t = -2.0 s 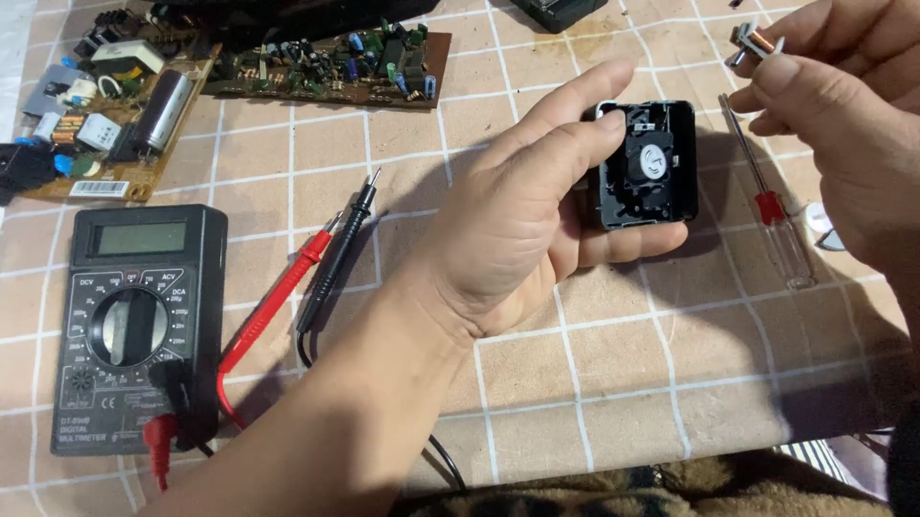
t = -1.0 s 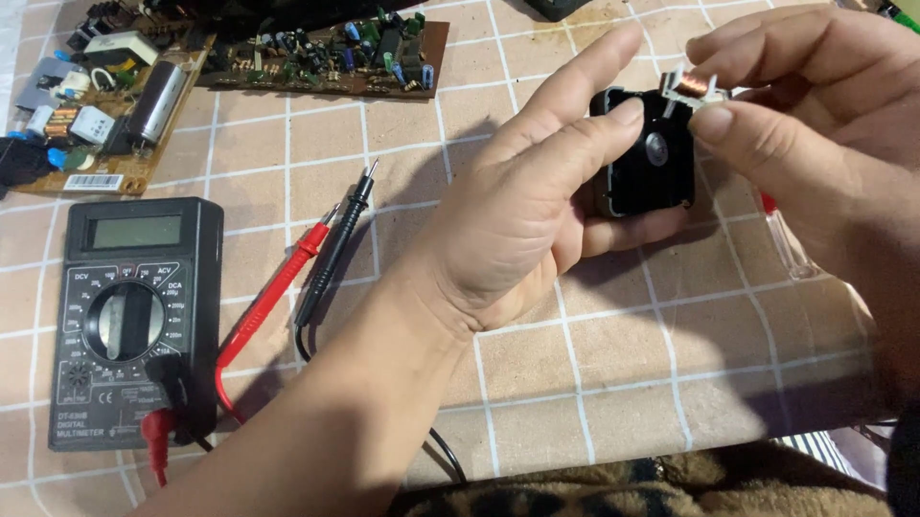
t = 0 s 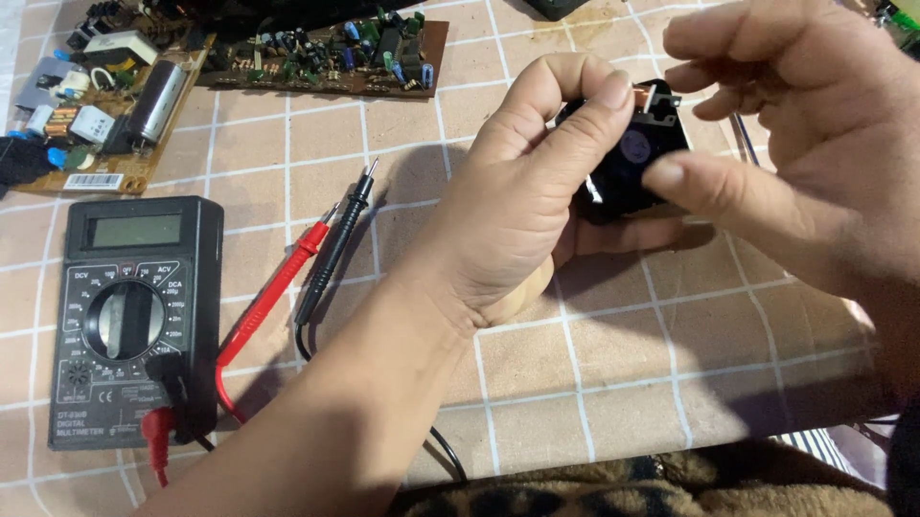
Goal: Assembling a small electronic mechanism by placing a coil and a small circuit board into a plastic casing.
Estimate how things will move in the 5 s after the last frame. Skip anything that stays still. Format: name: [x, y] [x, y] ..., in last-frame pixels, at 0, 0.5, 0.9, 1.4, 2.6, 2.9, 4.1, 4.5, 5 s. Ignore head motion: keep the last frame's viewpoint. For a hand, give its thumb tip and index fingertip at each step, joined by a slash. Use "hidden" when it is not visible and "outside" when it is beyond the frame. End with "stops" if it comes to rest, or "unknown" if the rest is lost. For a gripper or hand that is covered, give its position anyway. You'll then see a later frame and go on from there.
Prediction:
black plastic clock mechanism casing: [630, 155] [648, 162] [667, 138] [689, 145] [669, 151] [669, 153] [667, 154] stops
copper coil assembly with small circuit board: [644, 101] [633, 101] [665, 67] [708, 82] [689, 96] [684, 98] [673, 89] [668, 94] [667, 102]
left hand: [621, 87]/[615, 107] [610, 74]/[616, 100] [645, 31]/[618, 75] [689, 28]/[656, 96] [673, 59]/[663, 102] [665, 63]/[652, 104] [657, 66]/[646, 83] [661, 68]/[648, 76] [659, 77]/[637, 80]
right hand: [661, 177]/[692, 29] [621, 238]/[640, 75] [622, 231]/[702, 65] [625, 230]/[718, 73] [615, 229]/[686, 83] [605, 230]/[683, 85] [609, 236]/[692, 94] [613, 236]/[687, 93] [612, 243]/[684, 99]

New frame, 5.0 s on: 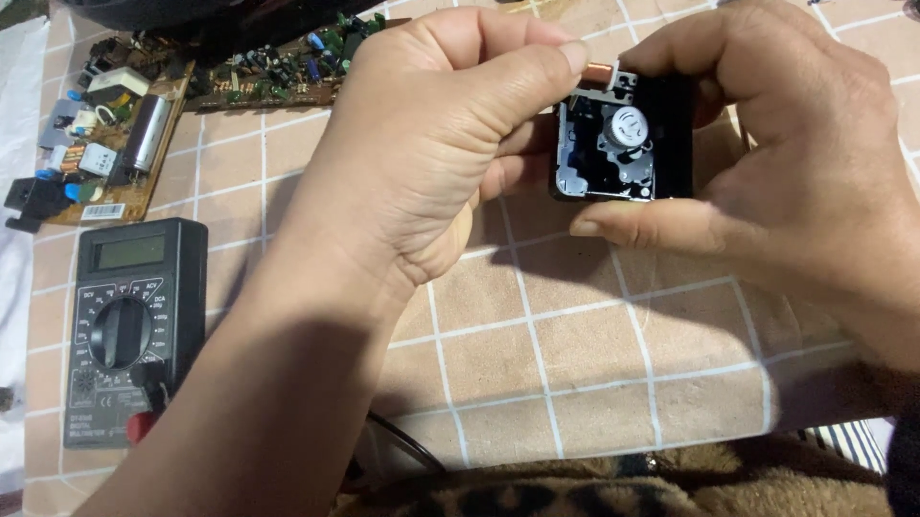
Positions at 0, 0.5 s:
left hand: [584, 52]/[564, 57] [571, 74]/[543, 77]

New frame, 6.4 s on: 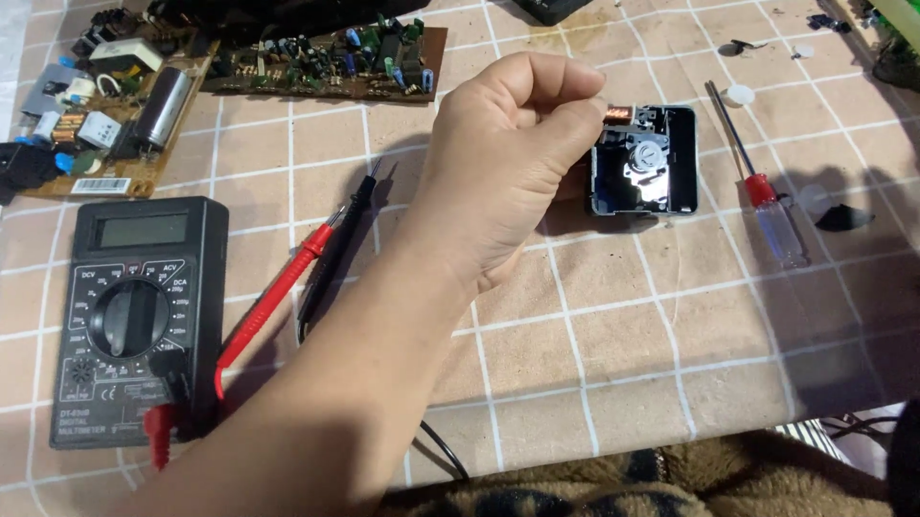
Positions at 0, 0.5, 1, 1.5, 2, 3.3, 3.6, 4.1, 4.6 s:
black plastic clock mechanism casing: [643, 161] [643, 161] [655, 172] [662, 163] [649, 148] [657, 132] [658, 135] stops
copper coil assembly with small circuit board: [620, 116] [623, 113] [634, 118] [653, 97] [644, 76] [654, 57] [657, 56] [660, 68] [662, 70]
left hand: [603, 111]/[600, 89] [608, 108]/[601, 84] [620, 112]/[610, 89] [632, 119]/[648, 93] [609, 93]/[607, 83] [617, 104]/[623, 56] [623, 102]/[639, 58] [628, 111]/[637, 69] [638, 122]/[642, 62]

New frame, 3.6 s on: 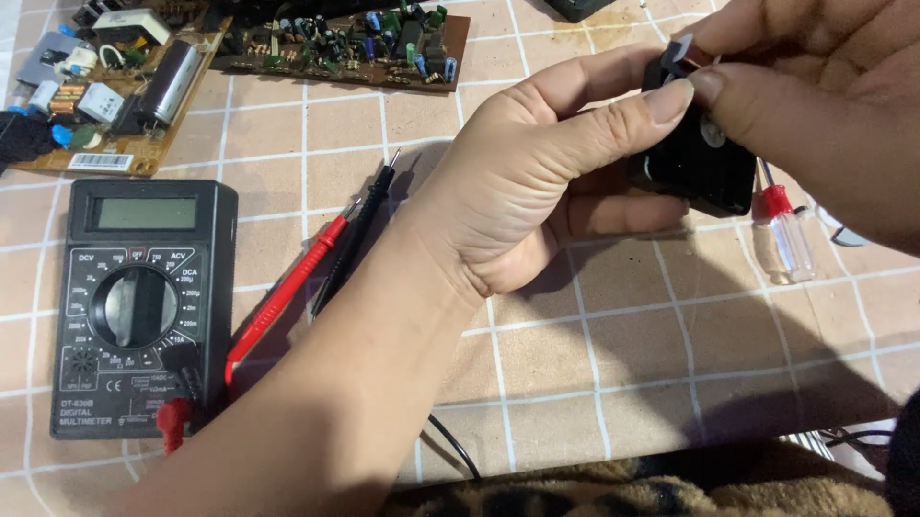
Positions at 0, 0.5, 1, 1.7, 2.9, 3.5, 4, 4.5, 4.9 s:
black plastic clock mechanism casing: [697, 141] [700, 144] [693, 147] [692, 140] [695, 159] [692, 156] [692, 153] [677, 115] [669, 96]
copper coil assembly with small circuit board: [689, 60] [691, 72] [694, 75] [693, 82] [703, 101] [700, 98] [697, 93] [666, 61] [666, 49]
left hand: [666, 106]/[676, 61] [668, 115]/[674, 72] [676, 127]/[678, 66] [676, 85]/[666, 66] [687, 94]/[680, 84] [690, 92]/[675, 90] [683, 86]/[676, 82] [648, 60]/[640, 58] [639, 55]/[630, 53]
right hand: [699, 81]/[694, 53] [697, 89]/[708, 58] [718, 86]/[716, 57] [740, 90]/[733, 49] [732, 89]/[736, 101] [747, 91]/[728, 93] [736, 82]/[747, 87] [715, 120]/[761, 92] [668, 133]/[700, 127]

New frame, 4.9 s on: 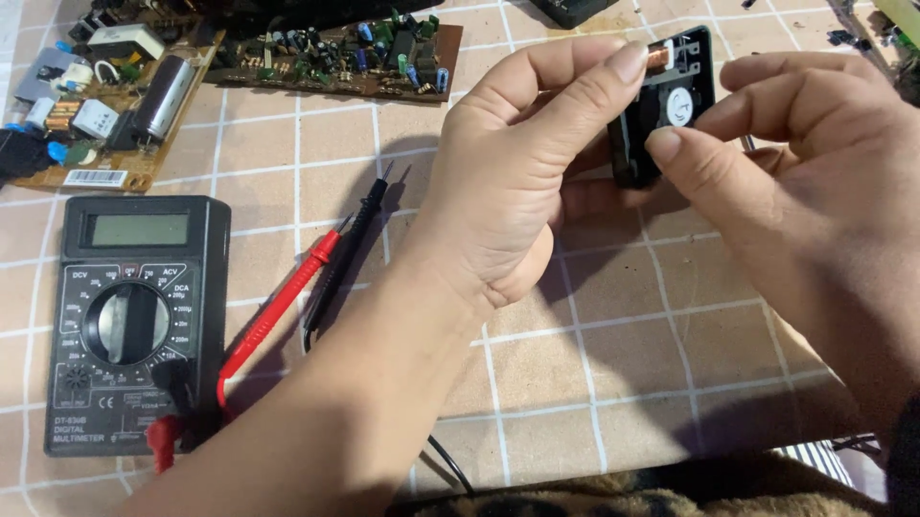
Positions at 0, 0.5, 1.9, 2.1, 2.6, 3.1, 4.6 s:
black plastic clock mechanism casing: [663, 106] [664, 109] [691, 136] [693, 133] [696, 142] [686, 146] [662, 183]
copper coil assembly with small circuit board: [660, 59] [663, 67] [700, 68] [766, 30] [701, 80] [696, 90] [676, 157]
left hand: [632, 65]/[624, 62] [640, 65]/[630, 61] [658, 117]/[653, 62] [658, 119]/[653, 64] [658, 119]/[653, 71] [666, 123]/[651, 72] [660, 179]/[701, 134]
right hand: [665, 140]/[698, 134] [664, 133]/[690, 135] [732, 81]/[749, 59] [803, 34]/[783, 41] [749, 97]/[752, 75] [733, 118]/[741, 101] [659, 193]/[689, 143]

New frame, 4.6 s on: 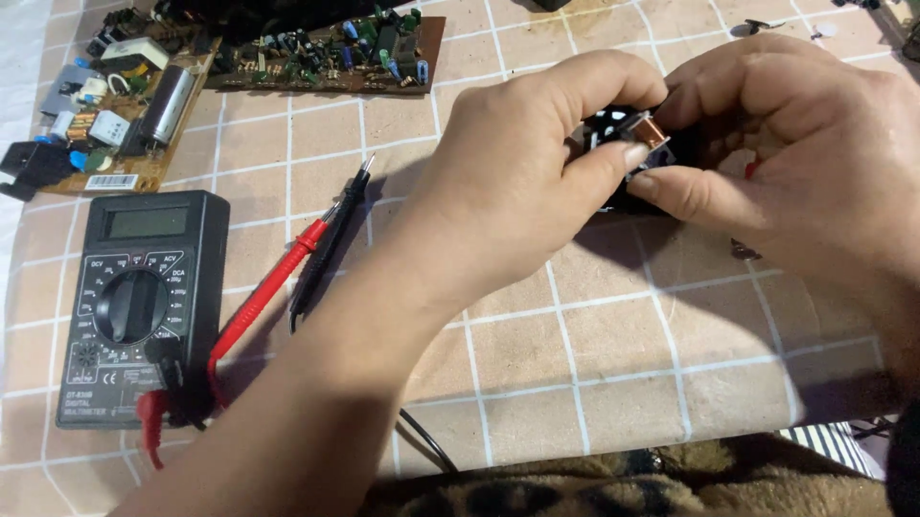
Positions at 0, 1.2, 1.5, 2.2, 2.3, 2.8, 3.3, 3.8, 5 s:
black plastic clock mechanism casing: [640, 162] [639, 174] [638, 177] [642, 178] [641, 177] [647, 177] [644, 178] [640, 183] [640, 193]
copper coil assembly with small circuit board: [645, 134] [594, 123] [594, 126] [612, 129] [608, 129] [617, 125] [622, 126] [620, 132] [623, 146]
left hand: [625, 156]/[661, 107] [595, 133]/[591, 121] [588, 137]/[552, 143] [609, 139]/[580, 148] [613, 137]/[611, 131] [615, 132]/[611, 121] [617, 134]/[619, 132] [585, 147]/[573, 159] [599, 160]/[579, 169]
right hand: [637, 172]/[664, 119] [639, 195]/[666, 130] [636, 201]/[660, 137] [636, 196]/[664, 140] [636, 197]/[665, 136] [645, 196]/[660, 127] [651, 204]/[684, 156] [640, 211]/[674, 161] [636, 218]/[671, 180]

